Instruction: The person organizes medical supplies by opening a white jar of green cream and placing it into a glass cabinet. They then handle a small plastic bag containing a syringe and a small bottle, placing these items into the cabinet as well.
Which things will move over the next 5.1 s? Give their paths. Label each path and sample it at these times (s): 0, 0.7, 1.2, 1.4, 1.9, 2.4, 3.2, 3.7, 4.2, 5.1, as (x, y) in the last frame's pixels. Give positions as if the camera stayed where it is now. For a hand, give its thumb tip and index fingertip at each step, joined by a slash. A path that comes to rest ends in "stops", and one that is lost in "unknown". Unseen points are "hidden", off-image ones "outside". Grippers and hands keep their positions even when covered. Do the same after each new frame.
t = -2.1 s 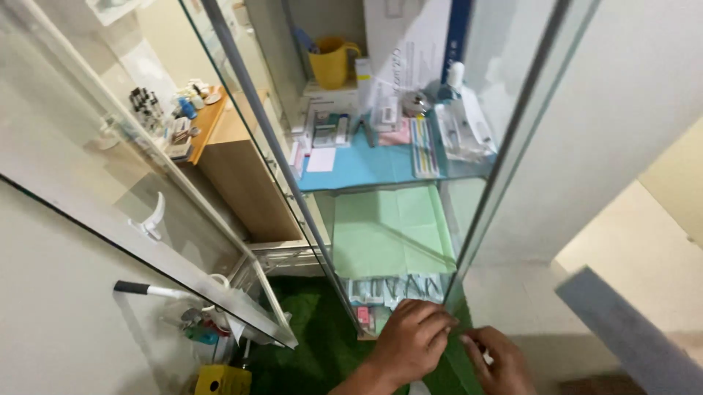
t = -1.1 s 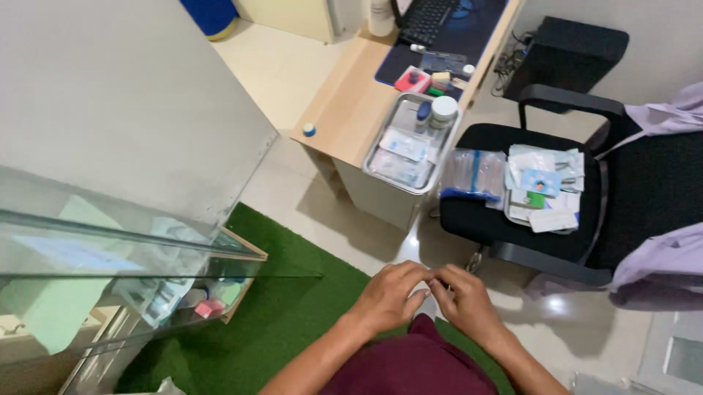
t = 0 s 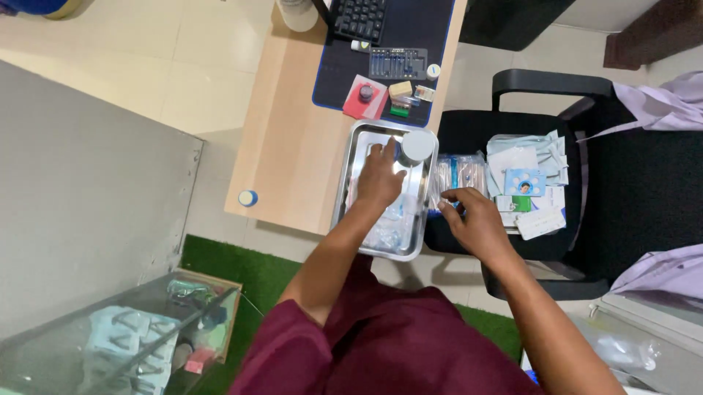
white jar of green cream: (415, 150) (399, 152) (406, 146) (413, 151) (414, 162) (413, 164) (406, 140) (419, 175) (444, 209) (454, 244)
round white jar lid: (417, 146) (404, 146) (421, 135) (428, 139) (429, 149) (431, 151) (422, 98) (441, 154) (477, 200) (554, 211)
small blue-capped petroleum jelly jar: (393, 151) (340, 153) (349, 199) (342, 194) (324, 209) (326, 202) (378, 218) (399, 245) (418, 277) (395, 297)
left hand: (403, 174)/(391, 140) (343, 156)/(346, 133) (337, 154)/(369, 155) (310, 146)/(353, 131) (283, 150)/(309, 185) (277, 147)/(312, 183) (356, 138)/(422, 140) (362, 149)/(444, 151) (378, 166)/(477, 197) (406, 187)/(470, 242)
right hand: (442, 205)/(443, 198) (398, 168)/(407, 132) (414, 178)/(411, 106) (421, 182)/(421, 95) (426, 192)/(423, 99) (426, 193)/(426, 99) (459, 111)/(418, 75) (429, 211)/(448, 130) (452, 247)/(503, 183) (588, 229)/(518, 142)

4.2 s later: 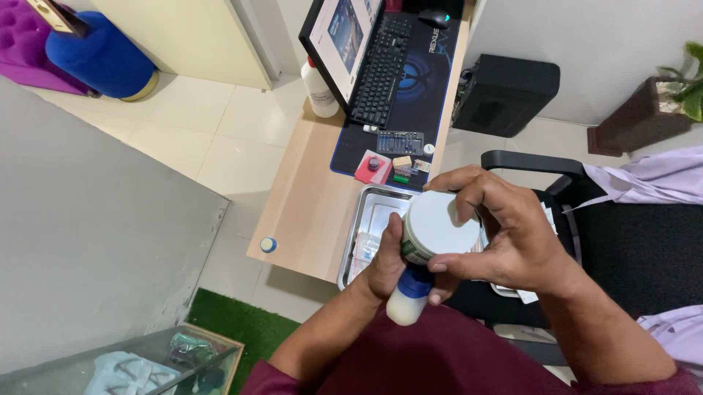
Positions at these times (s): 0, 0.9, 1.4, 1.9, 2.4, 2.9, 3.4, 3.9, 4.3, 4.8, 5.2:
white jar of green cream: (428, 239) (441, 276) (468, 337) (447, 263) (432, 252) (431, 261) (423, 231) (420, 225) (419, 224) (421, 221) (426, 223)
round white jar lid: (444, 223) (488, 225) (508, 251) (485, 213) (465, 209) (464, 212) (473, 201) (470, 198) (470, 198) (460, 198) (462, 197)
small blue-capped petroleum jelly jar: (410, 295) (392, 315) (398, 371) (398, 308) (393, 288) (391, 291) (389, 284) (392, 281) (391, 281) (404, 279) (401, 285)
left hand: (383, 212)/(459, 241) (405, 232)/(456, 279) (415, 283)/(481, 324) (405, 223)/(464, 275) (403, 215)/(449, 258) (403, 221)/(459, 247) (385, 214)/(445, 226) (381, 212)/(442, 220) (378, 210)/(443, 214) (390, 209)/(447, 212) (398, 215)/(451, 216)
right hand: (434, 267)/(467, 221) (518, 247)/(475, 193) (564, 245)/(504, 213) (527, 207)/(483, 179) (494, 199)/(464, 181) (492, 201)/(460, 183) (505, 194)/(471, 172) (501, 191)/(465, 174) (502, 191)/(465, 174) (487, 189)/(454, 178) (492, 188)/(454, 176)

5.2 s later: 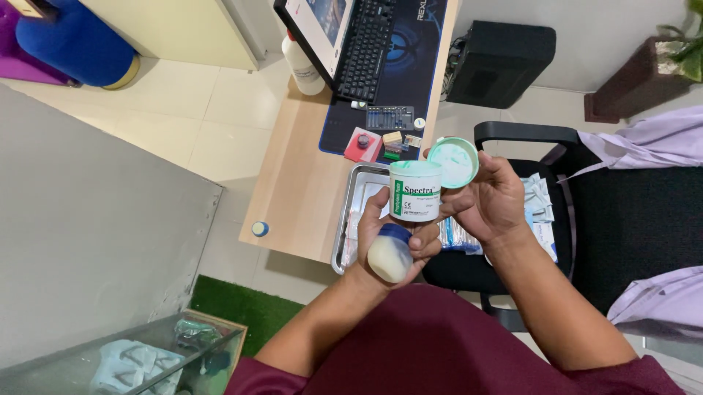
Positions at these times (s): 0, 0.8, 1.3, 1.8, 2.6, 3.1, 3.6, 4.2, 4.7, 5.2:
white jar of green cream: (415, 191) (419, 186) (417, 191) (415, 195) (422, 211) (422, 214) (427, 213) (383, 326) outside outside
round white jar lid: (453, 162) (454, 163) (457, 163) (458, 162) (443, 190) (439, 197) (443, 200) (376, 316) outside outside
small blue-capped petroleum jelly jar: (390, 255) (390, 258) (383, 261) (378, 262) (382, 264) (386, 263) (400, 264) (332, 287) outside outside
left hand: (386, 184)/(440, 183) (386, 181)/(445, 180) (390, 183)/(443, 183) (398, 194)/(442, 213) (389, 186)/(446, 214) (393, 183)/(441, 226) (370, 186)/(426, 192) (265, 277)/(309, 263) outside outside
right hand: (483, 152)/(444, 141) (485, 153)/(444, 145) (487, 153)/(441, 147) (489, 152)/(449, 142) (451, 222)/(440, 177) (446, 233)/(430, 202) (432, 246)/(435, 179) (405, 351)/(351, 295) outside outside

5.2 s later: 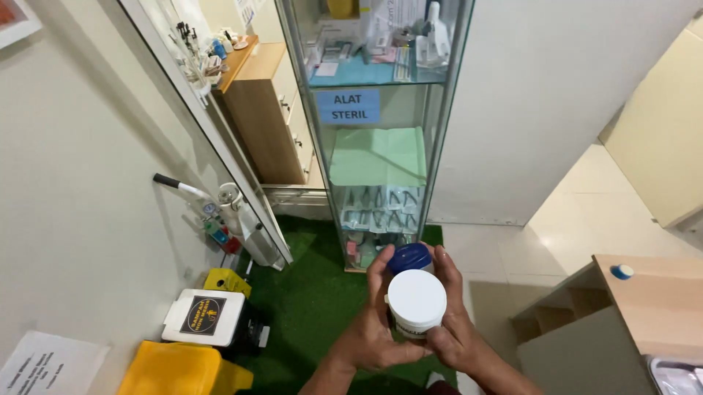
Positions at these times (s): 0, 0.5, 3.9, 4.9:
white jar of green cream: (415, 312) (335, 225) (322, 133) (349, 123)
round white jar lid: (416, 296) (333, 214) (324, 123) (353, 116)
small blue-capped petroleum jelly jar: (410, 259) (334, 187) (332, 107) (332, 63)
glass cabinet door with blue labels: (379, 121) (379, 121) (407, 105) (418, 58)
left hand: (430, 351)/(390, 248) (344, 243)/(327, 184) (317, 143)/(330, 108) (344, 134)/(358, 104)
right hand: (437, 328)/(443, 250) (353, 216)/(352, 170) (439, 85)/(449, 65) (338, 69)/(341, 60)

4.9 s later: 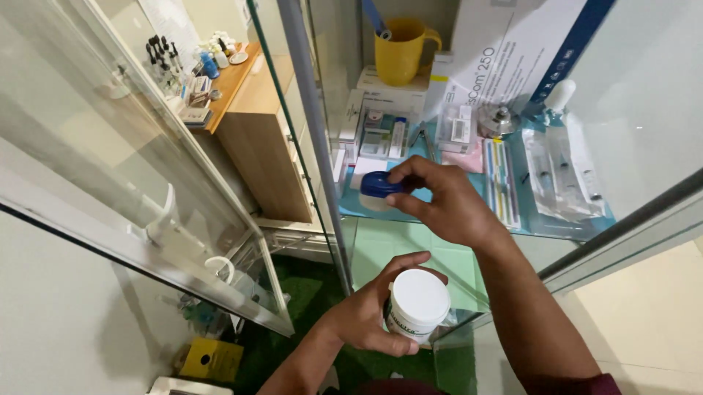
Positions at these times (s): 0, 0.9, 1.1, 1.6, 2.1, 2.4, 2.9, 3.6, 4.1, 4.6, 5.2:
white jar of green cream: (415, 311) (411, 312) (408, 309) (404, 306) (411, 316) (405, 311) (406, 278) (401, 170) (421, 158) (442, 123) (527, 142)
round white jar lid: (421, 294) (416, 296) (412, 294) (407, 291) (414, 299) (407, 295) (406, 260) (399, 154) (423, 143) (450, 104) (542, 127)
small blue-capped petroleum jelly jar: (380, 188) (351, 195) (347, 195) (350, 194) (399, 74) (391, 66) hidden hidden (403, 57) stops
left hand: (411, 351)/(425, 255) (403, 352)/(424, 259) (401, 349)/(421, 257) (397, 346)/(418, 255) (405, 355)/(422, 261) (397, 350)/(415, 258) (409, 317)/(406, 238) (428, 189)/(394, 151) (443, 178)/(409, 132) (462, 145)/(429, 93) (416, 103)/(408, 84)
right hand: (392, 200)/(395, 181) (359, 218)/(365, 196) (357, 221)/(362, 193) (360, 219)/(365, 193) (391, 90)/(409, 75) (388, 81)/(398, 67) (402, 91)/(389, 61) (392, 90)/(385, 58) (436, 97)/(435, 86) (454, 117)/(459, 84) (514, 150)/(560, 106)

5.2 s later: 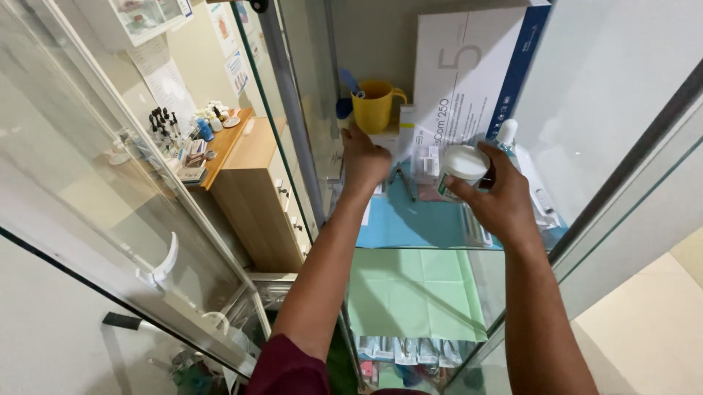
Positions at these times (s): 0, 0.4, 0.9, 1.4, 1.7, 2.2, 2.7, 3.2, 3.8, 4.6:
white jar of green cream: (460, 174) (472, 164) (498, 153) (432, 134) (428, 139) stops
round white jar lid: (466, 161) (486, 150) (515, 140) (435, 124) (431, 129) stops
left hand: (379, 149)/(370, 134) (420, 184)/(409, 169) (418, 182)/(410, 174) (419, 180)/(409, 171) (421, 181)/(410, 170) (421, 181)/(411, 173) (424, 180)/(409, 170) (421, 187)/(413, 172) (424, 315)/(416, 232) outside
right hand: (448, 181)/(481, 145) (469, 171)/(493, 137) (487, 163)/(526, 123) (423, 142)/(445, 114) (420, 149)/(441, 118) (422, 146)/(418, 128) (445, 140)/(446, 124) (473, 175)/(466, 164) (443, 385)/(426, 318) outside

